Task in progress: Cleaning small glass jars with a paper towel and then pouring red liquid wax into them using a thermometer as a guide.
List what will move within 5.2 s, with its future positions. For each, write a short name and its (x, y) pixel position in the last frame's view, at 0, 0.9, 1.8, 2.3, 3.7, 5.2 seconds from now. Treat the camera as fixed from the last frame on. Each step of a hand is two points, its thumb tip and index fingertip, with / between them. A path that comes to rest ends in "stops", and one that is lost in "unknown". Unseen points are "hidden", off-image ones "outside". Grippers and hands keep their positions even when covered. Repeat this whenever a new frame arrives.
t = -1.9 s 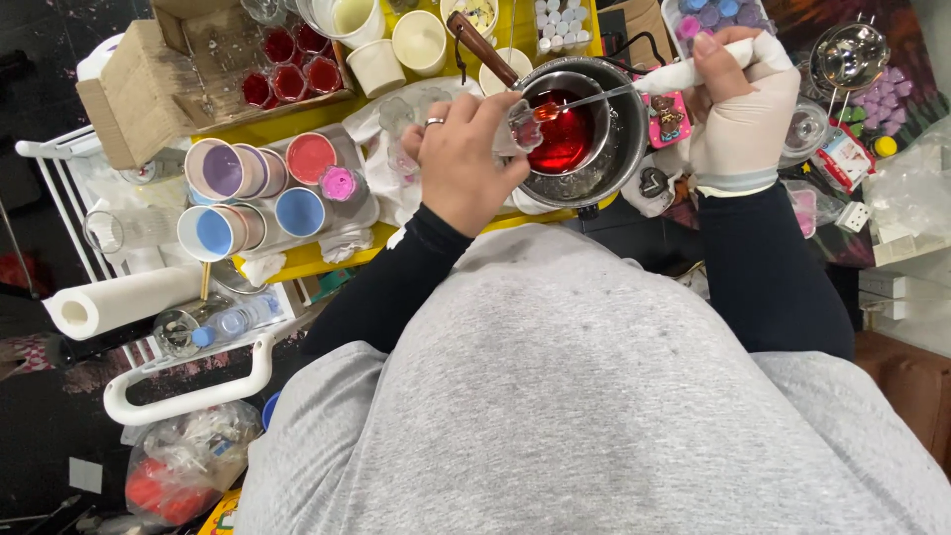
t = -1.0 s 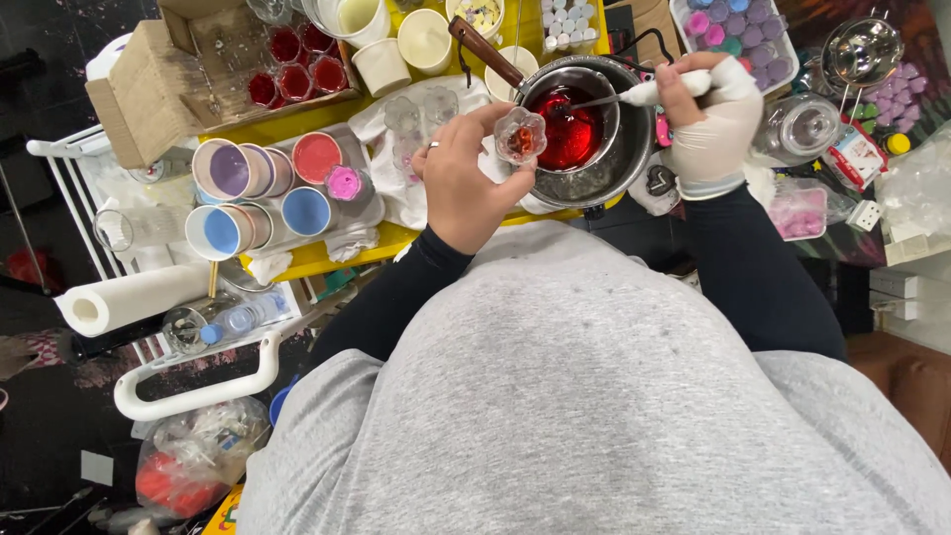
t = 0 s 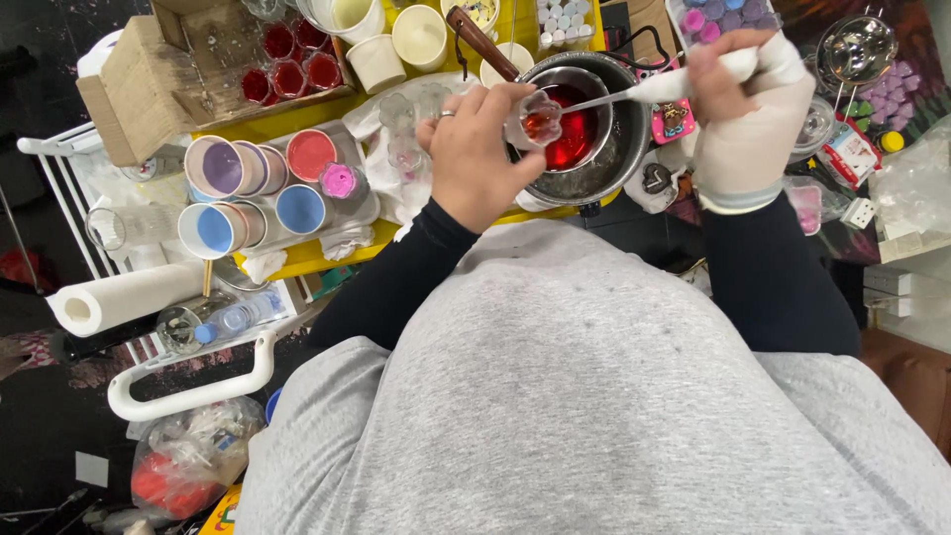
small scalloped glass jar: (533, 122) (508, 133) (545, 121) (522, 126) (540, 132) (533, 153)
long metal spoon with white handle: (642, 92) (628, 102) (651, 102) (667, 88) (622, 138) (610, 169)
left hand: (536, 157)/(528, 98) (517, 167)/(493, 110) (548, 155)/(536, 95) (531, 163)/(510, 104) (543, 165)/(528, 105) (534, 183)/(522, 128)
right hand: (701, 51)/(708, 64) (653, 74)/(662, 74) (704, 79)/(714, 73) (726, 64)/(732, 68) (638, 136)/(661, 143) (615, 202)/(631, 195)

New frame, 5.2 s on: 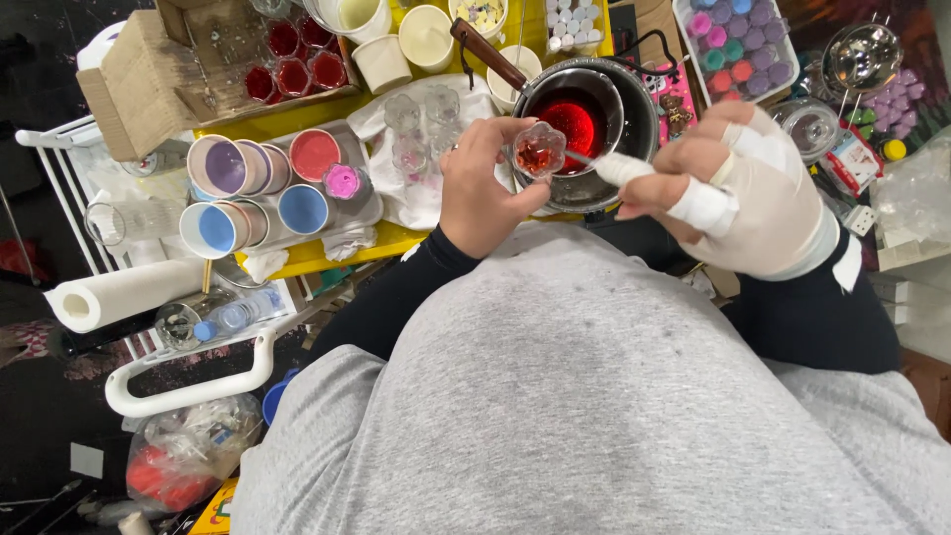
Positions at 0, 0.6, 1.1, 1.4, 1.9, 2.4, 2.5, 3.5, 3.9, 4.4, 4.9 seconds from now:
long metal spoon with white handle: (617, 169) (613, 176) (608, 164) (606, 165) (600, 173) (600, 189) (598, 205) (583, 231) (595, 218) (589, 221) (580, 227)
right hand: (621, 203)/(638, 196) (616, 213)/(639, 196) (607, 203)/(627, 182) (600, 199)/(620, 180) (601, 220)/(617, 186) (642, 219)/(613, 212) (615, 252)/(607, 235) (627, 260)/(601, 270) (624, 254)/(609, 260) (628, 260)/(600, 266) (627, 268)/(588, 274)

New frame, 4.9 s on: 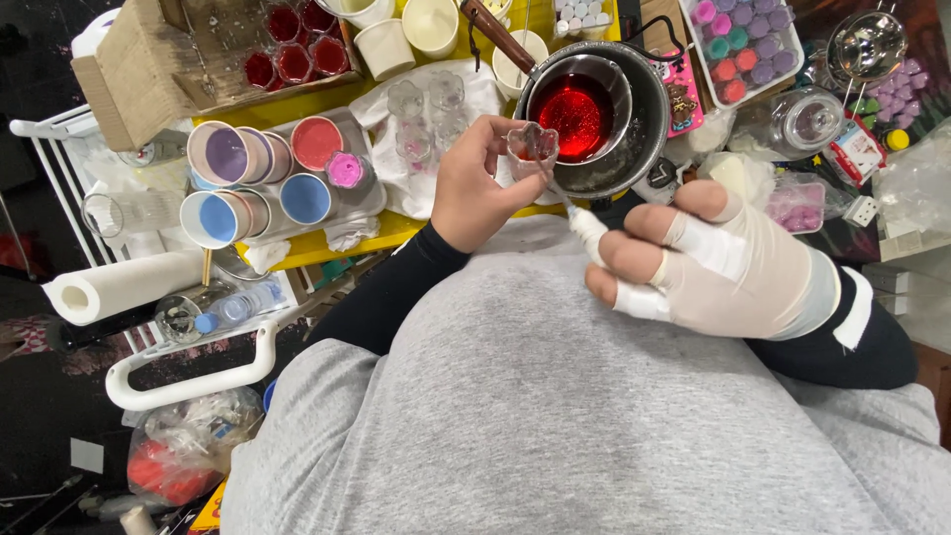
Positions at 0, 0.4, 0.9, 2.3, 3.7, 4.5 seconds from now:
small scalloped glass jar: (530, 149) (533, 148) (530, 152) (528, 168) (510, 144) (490, 151)
long metal spoon with white handle: (584, 224) (586, 219) (589, 222) (616, 227) (697, 107) (642, 105)
left hand: (544, 173)/(523, 126) (543, 176)/(526, 128) (538, 181)/(524, 127) (523, 193)/(531, 140) (517, 170)/(502, 115) (498, 175)/(478, 123)
right hand: (631, 267)/(592, 272) (643, 262)/(596, 272) (634, 256)/(609, 273) (677, 260)/(640, 268) (744, 86)/(772, 82) (674, 79)/(683, 82)

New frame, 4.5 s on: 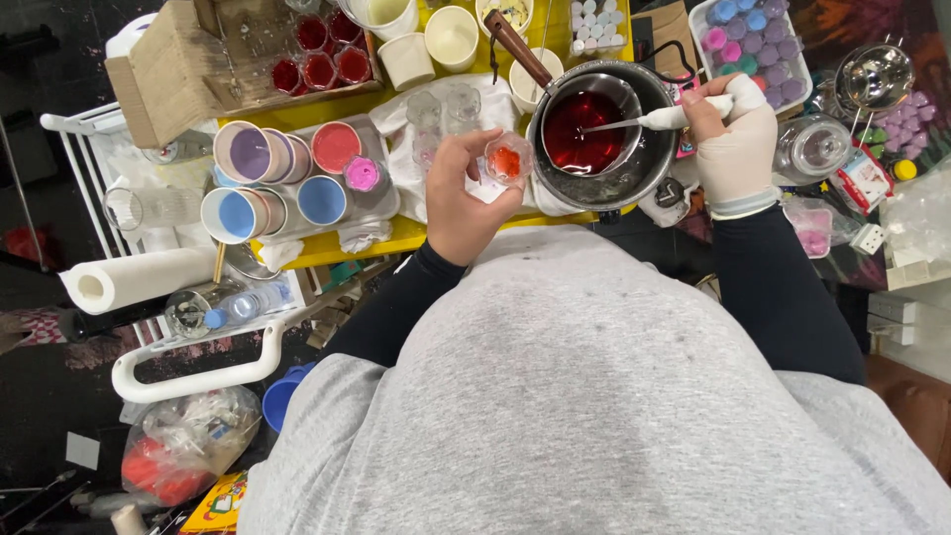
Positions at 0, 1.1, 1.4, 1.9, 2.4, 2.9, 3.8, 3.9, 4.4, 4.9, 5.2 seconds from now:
small scalloped glass jar: (507, 159) (516, 148) (517, 139) (550, 134) (540, 147) (516, 153) (523, 143) (525, 137) (566, 142) (543, 145) (523, 150)
long metal spoon with white handle: (654, 120) (648, 114) (650, 114) (661, 119) (616, 169) (680, 124) (670, 122) (679, 117) (661, 141) (713, 134) (662, 121)
left hand: (513, 183)/(496, 131) (523, 175)/(509, 124) (523, 170)/(509, 117) (551, 171)/(541, 111) (547, 177)/(532, 122) (529, 176)/(506, 126) (534, 170)/(513, 119) (536, 165)/(515, 114) (572, 175)/(558, 118) (554, 175)/(536, 123) (539, 172)/(512, 125)
right hand: (686, 97)/(694, 100) (687, 80)/(690, 86) (701, 81)/(702, 87) (722, 91)/(723, 95) (620, 202)/(640, 176) (717, 115)/(726, 111) (725, 92)/(727, 96) (737, 86)/(741, 92) (702, 130)/(708, 140) (774, 130)/(779, 142) (696, 102)/(703, 102)

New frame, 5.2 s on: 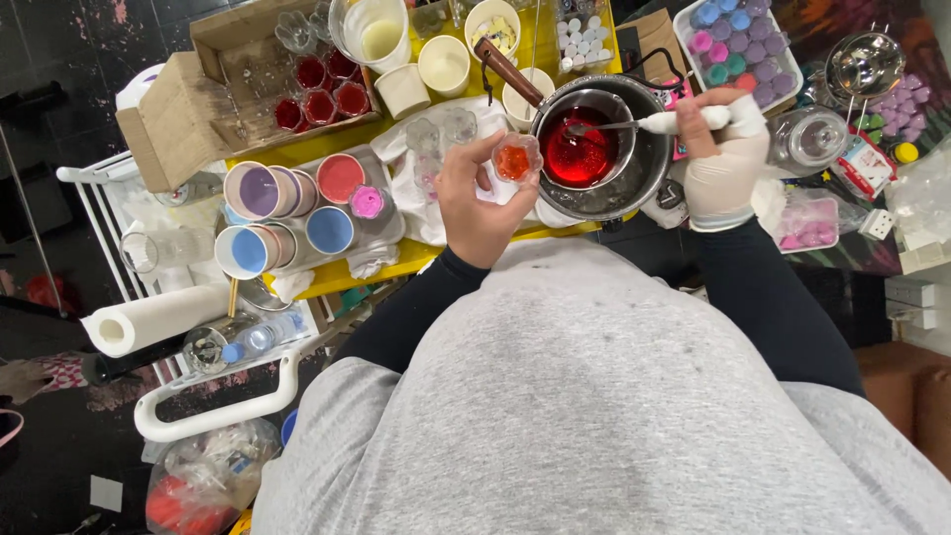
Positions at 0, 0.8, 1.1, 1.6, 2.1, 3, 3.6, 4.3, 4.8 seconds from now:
small scalloped glass jar: (514, 159) (510, 157) (520, 154) (522, 155) (516, 157) (535, 157) (518, 166) (512, 161) (530, 155)
long metal spoon with white handle: (652, 123) (650, 127) (653, 129) (655, 158) (642, 127) (649, 133) (669, 125) (646, 122) (673, 116)
left hand: (531, 180)/(502, 135) (522, 179)/(496, 134) (530, 178)/(509, 131) (533, 178)/(510, 131) (528, 179)/(503, 134) (546, 184)/(524, 134) (534, 187)/(504, 142) (526, 185)/(500, 139) (544, 182)/(522, 133)
right hand: (684, 103)/(692, 103) (700, 99)/(705, 105) (711, 101)/(718, 105) (703, 166)/(713, 168) (665, 105)/(674, 105) (694, 106)/(702, 104) (702, 115)/(711, 122) (687, 95)/(693, 96) (733, 85)/(742, 93)

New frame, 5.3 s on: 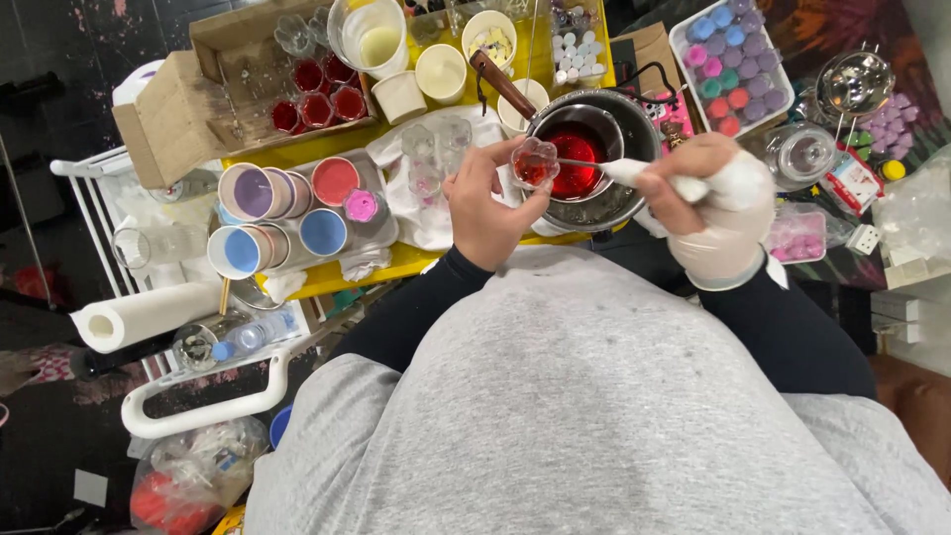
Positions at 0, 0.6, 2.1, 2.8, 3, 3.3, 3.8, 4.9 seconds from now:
small scalloped glass jar: (533, 163) (500, 169) (506, 165) (506, 162) (517, 163) (519, 162) (514, 159) (530, 164)
long metal spoon with white handle: (624, 172) (626, 135) (641, 130) (644, 130) (628, 144) (616, 163) (628, 133) (653, 156)
left hand: (545, 193)/(523, 142) (516, 190)/(488, 149) (519, 187)/(495, 143) (520, 182)/(496, 138) (528, 185)/(506, 139) (531, 184)/(509, 137) (527, 181)/(501, 137) (542, 185)/(519, 144)
right hand: (644, 179)/(657, 180) (645, 113)/(654, 109) (669, 112)/(678, 111) (696, 103)/(702, 106) (677, 122)/(685, 120) (644, 165)/(656, 171) (651, 114)/(661, 117) (697, 161)/(703, 167)

